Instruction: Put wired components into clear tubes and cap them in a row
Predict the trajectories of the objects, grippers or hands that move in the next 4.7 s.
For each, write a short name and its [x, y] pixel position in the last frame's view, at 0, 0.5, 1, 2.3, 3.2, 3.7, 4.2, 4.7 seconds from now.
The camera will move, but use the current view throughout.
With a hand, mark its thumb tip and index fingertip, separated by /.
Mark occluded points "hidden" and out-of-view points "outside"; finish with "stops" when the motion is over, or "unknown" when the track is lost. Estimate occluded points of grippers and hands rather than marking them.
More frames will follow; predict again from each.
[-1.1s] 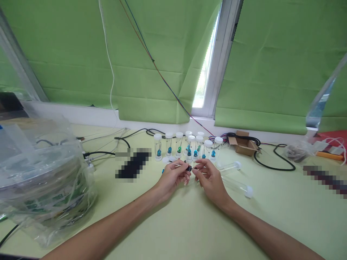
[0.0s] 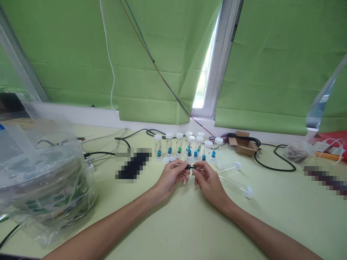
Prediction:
right hand: [194, 170]/[194, 168] [196, 166]/[197, 182] [193, 171]/[192, 169] [191, 171]/[190, 172] [191, 171]/[191, 176] [196, 166]/[193, 182] [193, 169]/[191, 178] [192, 170]/[191, 172]

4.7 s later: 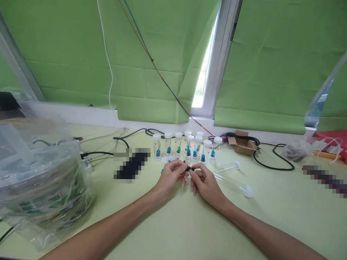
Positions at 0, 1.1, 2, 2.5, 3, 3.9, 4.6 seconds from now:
right hand: [191, 170]/[190, 172] [193, 169]/[192, 178] [191, 172]/[191, 170] [193, 168]/[192, 181] [190, 171]/[191, 169] [192, 169]/[190, 173] [193, 168]/[192, 181]

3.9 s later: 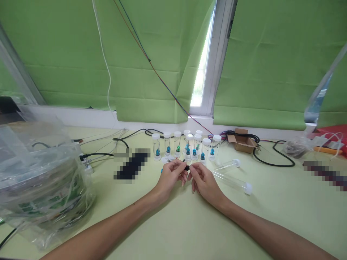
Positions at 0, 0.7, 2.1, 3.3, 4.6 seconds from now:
right hand: [191, 168]/[189, 171] [192, 167]/[191, 179] [193, 166]/[191, 180] [194, 165]/[191, 176] [189, 171]/[189, 170]

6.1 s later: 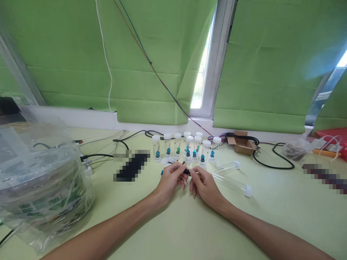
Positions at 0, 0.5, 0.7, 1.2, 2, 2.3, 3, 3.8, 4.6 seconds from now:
right hand: [191, 170]/[190, 179] [194, 167]/[191, 178] [190, 172]/[190, 172] [192, 170]/[190, 179] [190, 173]/[189, 175] [192, 169]/[190, 183] [189, 173]/[189, 178] [189, 173]/[189, 172] [191, 170]/[190, 180]

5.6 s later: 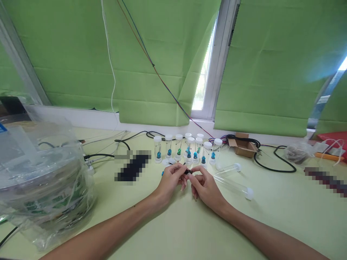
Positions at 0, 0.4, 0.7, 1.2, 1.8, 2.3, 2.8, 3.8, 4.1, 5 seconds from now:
right hand: [190, 173]/[190, 176] [191, 172]/[190, 183] [193, 170]/[192, 182] [191, 173]/[190, 181] [190, 174]/[191, 175] [191, 172]/[190, 181] [190, 174]/[190, 174] stops

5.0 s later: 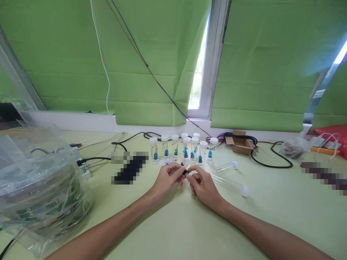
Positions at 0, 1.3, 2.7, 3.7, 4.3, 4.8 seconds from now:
black wired component: [185, 172] [187, 178] [186, 179] [186, 179] [186, 177] [190, 182]
left hand: [186, 167]/[187, 173] [190, 181]/[190, 180] [186, 183]/[187, 181] [188, 184]/[187, 176] [186, 180]/[191, 178] [187, 176]/[188, 175]
right hand: [187, 174]/[187, 174] [199, 173]/[193, 175] [199, 175]/[196, 177] [191, 173]/[183, 166] [192, 173]/[186, 174] [194, 171]/[187, 172]

